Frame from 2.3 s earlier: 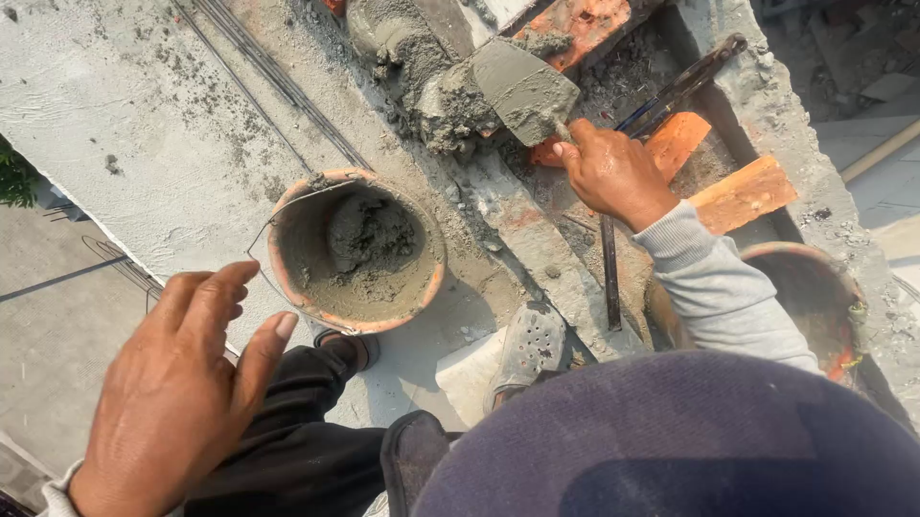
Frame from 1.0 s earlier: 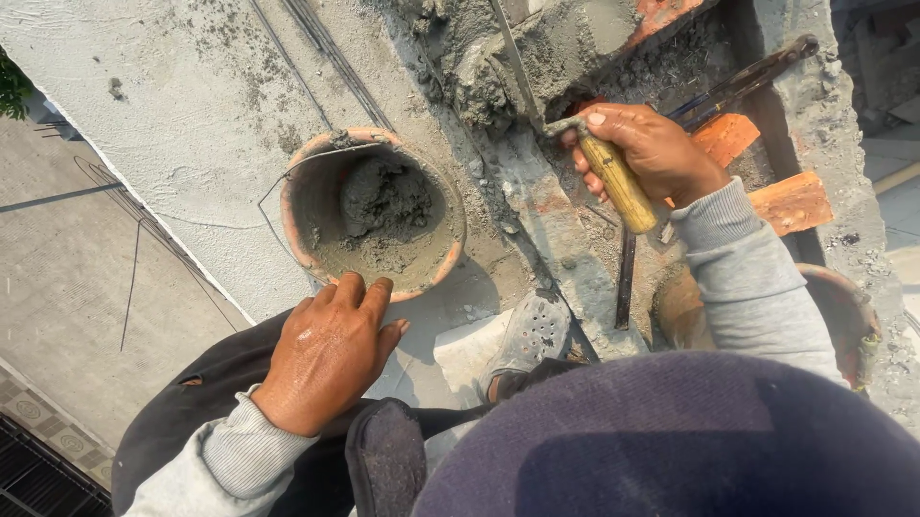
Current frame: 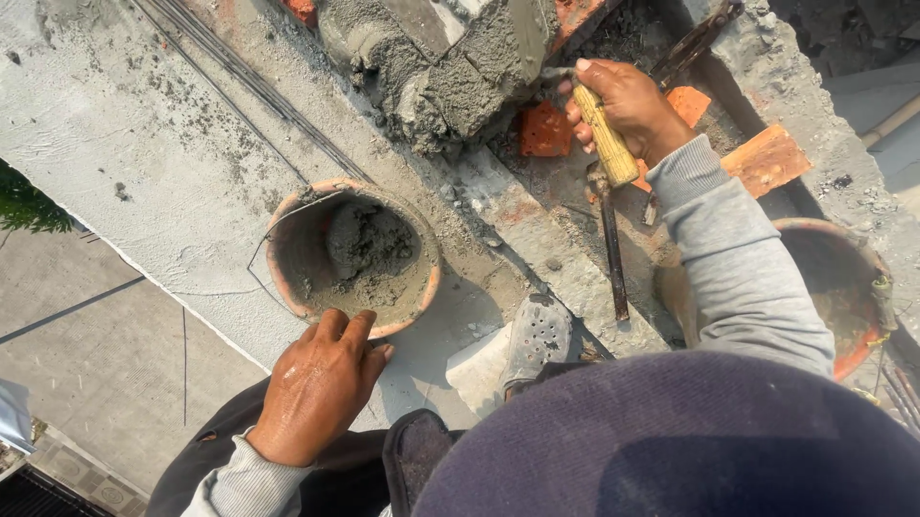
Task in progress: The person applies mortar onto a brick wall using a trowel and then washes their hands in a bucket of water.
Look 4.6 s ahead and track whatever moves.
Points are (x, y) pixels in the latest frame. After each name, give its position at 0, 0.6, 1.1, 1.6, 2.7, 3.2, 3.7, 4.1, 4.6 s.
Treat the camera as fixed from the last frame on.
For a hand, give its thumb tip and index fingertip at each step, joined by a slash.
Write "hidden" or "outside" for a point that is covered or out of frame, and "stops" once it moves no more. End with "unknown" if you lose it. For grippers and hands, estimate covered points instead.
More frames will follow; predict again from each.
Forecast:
steel trowel with yellow wooden handle: (561, 75) (530, 64) (515, 51) (498, 52) (502, 66) (593, 56) (497, 116) (496, 77) (559, 86)
left hand: (388, 353)/(371, 315) (386, 356)/(368, 319) (385, 358)/(366, 323) (385, 358)/(368, 319) (378, 361)/(362, 325) (367, 354)/(355, 318) (347, 338)/(333, 301) stops
right hand: (580, 60)/(564, 90) (554, 66)/(526, 81) (540, 52)/(512, 69) (520, 60)/(490, 73) (526, 63)/(505, 85) (602, 50)/(619, 59) (511, 140)/(537, 138) (503, 90)/(526, 82) (581, 137)/(600, 122)

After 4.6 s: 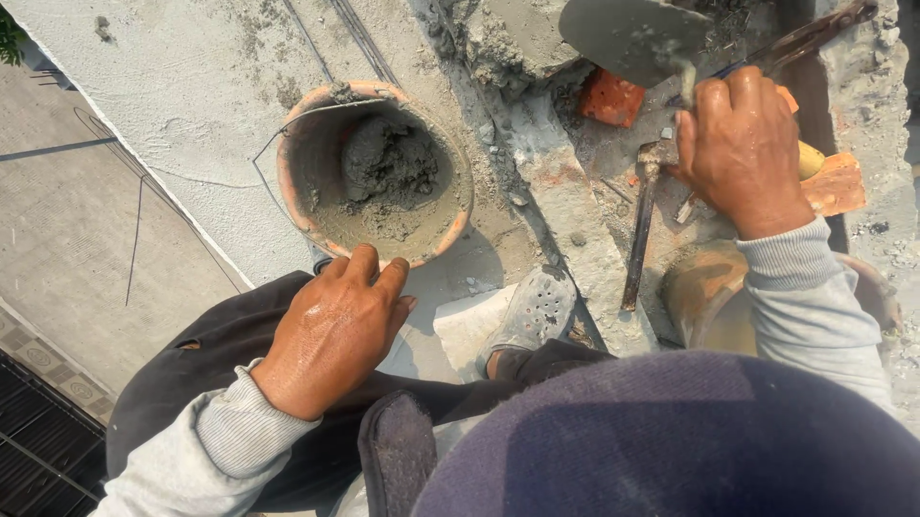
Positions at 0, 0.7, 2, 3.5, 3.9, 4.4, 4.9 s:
steel trowel with yellow wooden handle: (668, 57) hidden (470, 231) (473, 192) (494, 186) outside outside
orange mortar bucket with wire handle: (374, 177) (374, 177) (458, 181) (447, 164) (437, 193) (441, 182) (440, 183)
left hand: (406, 307)/(397, 263) (309, 226)/(289, 194) (399, 148)/(397, 177) (387, 134)/(383, 160) (349, 163)/(357, 192) (351, 152)/(357, 183) (348, 153)/(355, 183)
right hand: (681, 120)/(708, 106) (762, 32)/(767, 28) (471, 247)/(472, 248) (491, 210)/(501, 201) (530, 217)/(531, 187) outside outside

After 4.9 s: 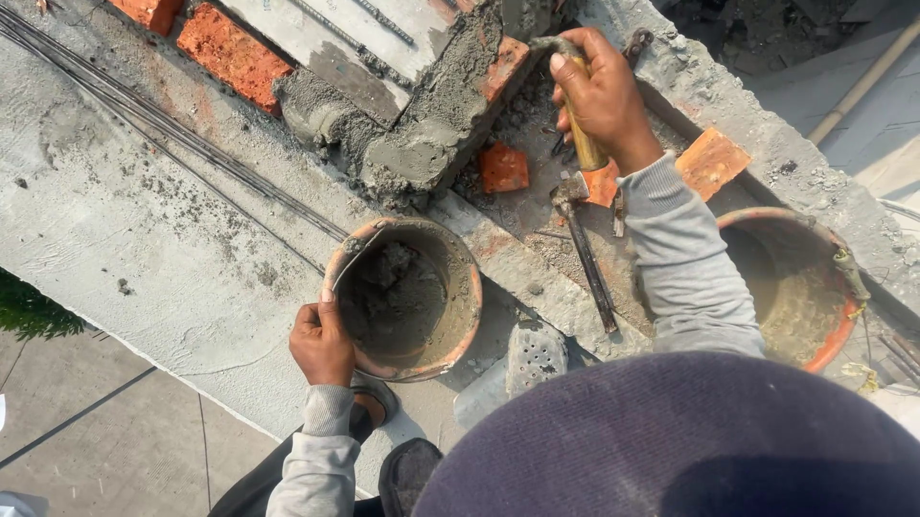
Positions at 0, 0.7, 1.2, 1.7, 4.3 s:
steel trowel with yellow wooden handle: (546, 43) (547, 14) (545, 19) hidden hidden
right hand: (556, 66)/(554, 54) (607, 10)/(618, 26) outside/(667, 34) unknown

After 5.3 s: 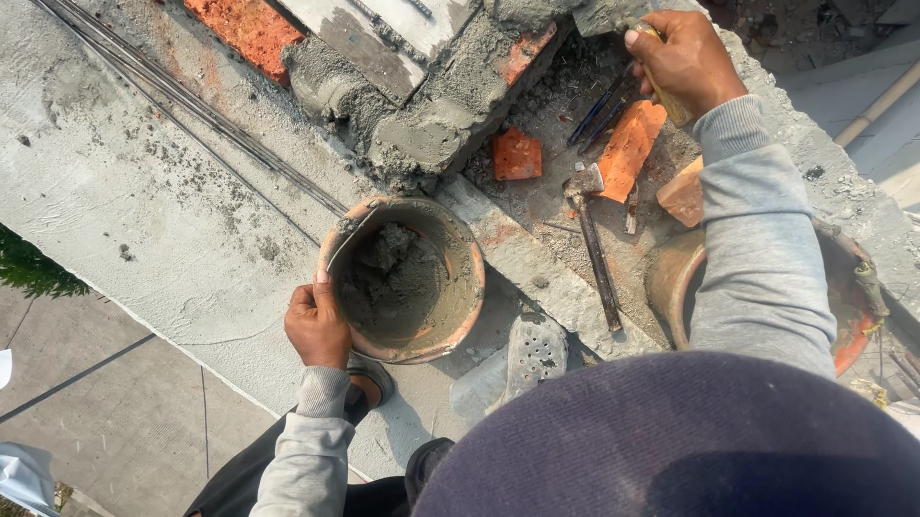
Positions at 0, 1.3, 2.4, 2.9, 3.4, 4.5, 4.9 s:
steel trowel with yellow wooden handle: (624, 20) (399, 236) (523, 96) (386, 192) (386, 157) (439, 320) (439, 320)
orange mortar bucket with wire handle: (401, 279) (386, 298) (366, 285) (356, 293) (347, 295) (325, 332) (379, 317)
left hand: (321, 273)/(332, 297) (329, 283)/(340, 306) (305, 289)/(321, 312) (305, 290)/(317, 314) (293, 296)/(310, 321) (213, 345)/(234, 359) (268, 311)/(234, 304)
right hand: (629, 36)/(628, 38) (488, 260)/(474, 231) (569, 97)/(577, 120) (474, 197)/(477, 171) (463, 154)/(476, 138) (570, 230)/(550, 236) (753, 270)/(750, 274)

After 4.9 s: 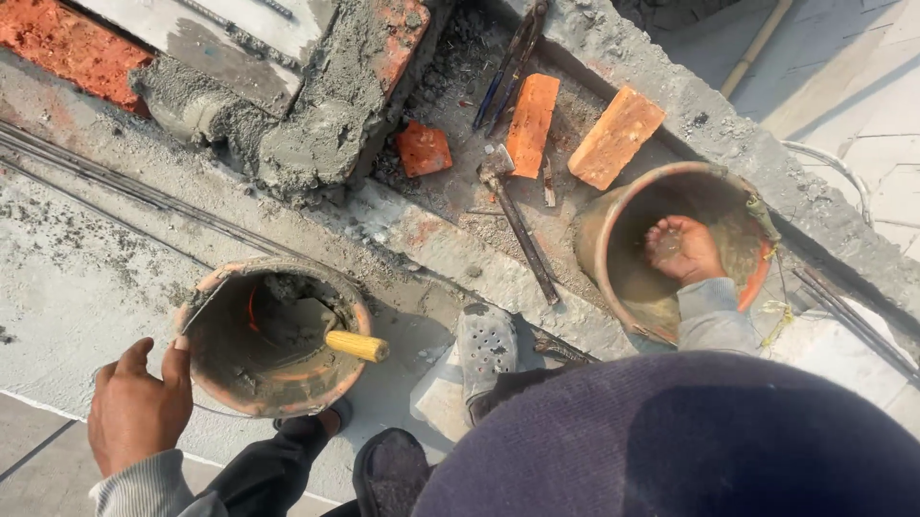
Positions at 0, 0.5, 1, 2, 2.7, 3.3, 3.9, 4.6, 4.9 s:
steel trowel with yellow wooden handle: (313, 336) (313, 336) (313, 336) (313, 336) (313, 336) (313, 336) (313, 336) outside outside
orange mortar bucket with wire handle: (273, 337) (273, 337) (273, 337) (273, 337) (273, 337) (273, 337) (273, 337) (101, 314) outside
small red brick piece: hidden hidden hidden hidden (625, 298) (300, 124) stops
left hand: (180, 343)/(140, 343) (272, 401)/(231, 370) (276, 394)/(228, 360) (267, 387)/(226, 346) (272, 425)/(237, 373) (236, 441)/(187, 397) (139, 309)/(100, 341) (172, 310)/(181, 322) (72, 340)/(82, 353)
right hand: (667, 211)/(664, 215) (737, 63)/(701, 59) (706, 211)/(704, 220) (627, 248)/(652, 242) (641, 231)/(667, 225) (619, 234)/(618, 235) (555, 252)/(551, 238) (259, 319)/(254, 306) (211, 308)/(207, 278)

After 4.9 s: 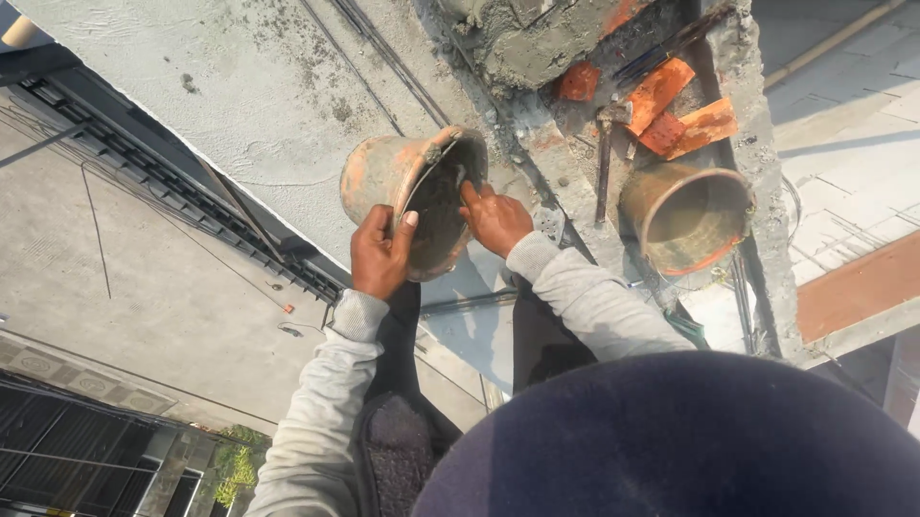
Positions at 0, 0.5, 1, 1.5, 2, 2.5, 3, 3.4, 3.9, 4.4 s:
steel trowel with yellow wooden handle: (457, 184) (486, 193) (468, 161) (413, 165) (502, 91) (509, 89) (513, 110) (490, 43) outside (499, 88)
orange mortar bucket with wire handle: (417, 198) (439, 189) (432, 137) (406, 86) (376, 56) (363, 46) (366, 44) (362, 32) (348, 40) (345, 42)
left hand: (412, 216)/(403, 226) (443, 215)/(422, 223) (401, 159)/(383, 176) (363, 102)/(351, 121) (283, 84)/(280, 114) (258, 76)/(254, 110) (257, 78)/(253, 114) (255, 69)/(252, 104) (253, 74)/(253, 105) (260, 75)/(258, 101)
right hand: (466, 213)/(470, 188) (496, 208)/(505, 197) (506, 190)/(507, 174) (441, 185)/(437, 170) (525, 155)/(537, 117) (492, 127)/(508, 117) (491, 133)/(491, 135) (484, 61)/(476, 64) (491, 10)/outside (480, 121)/(496, 116)

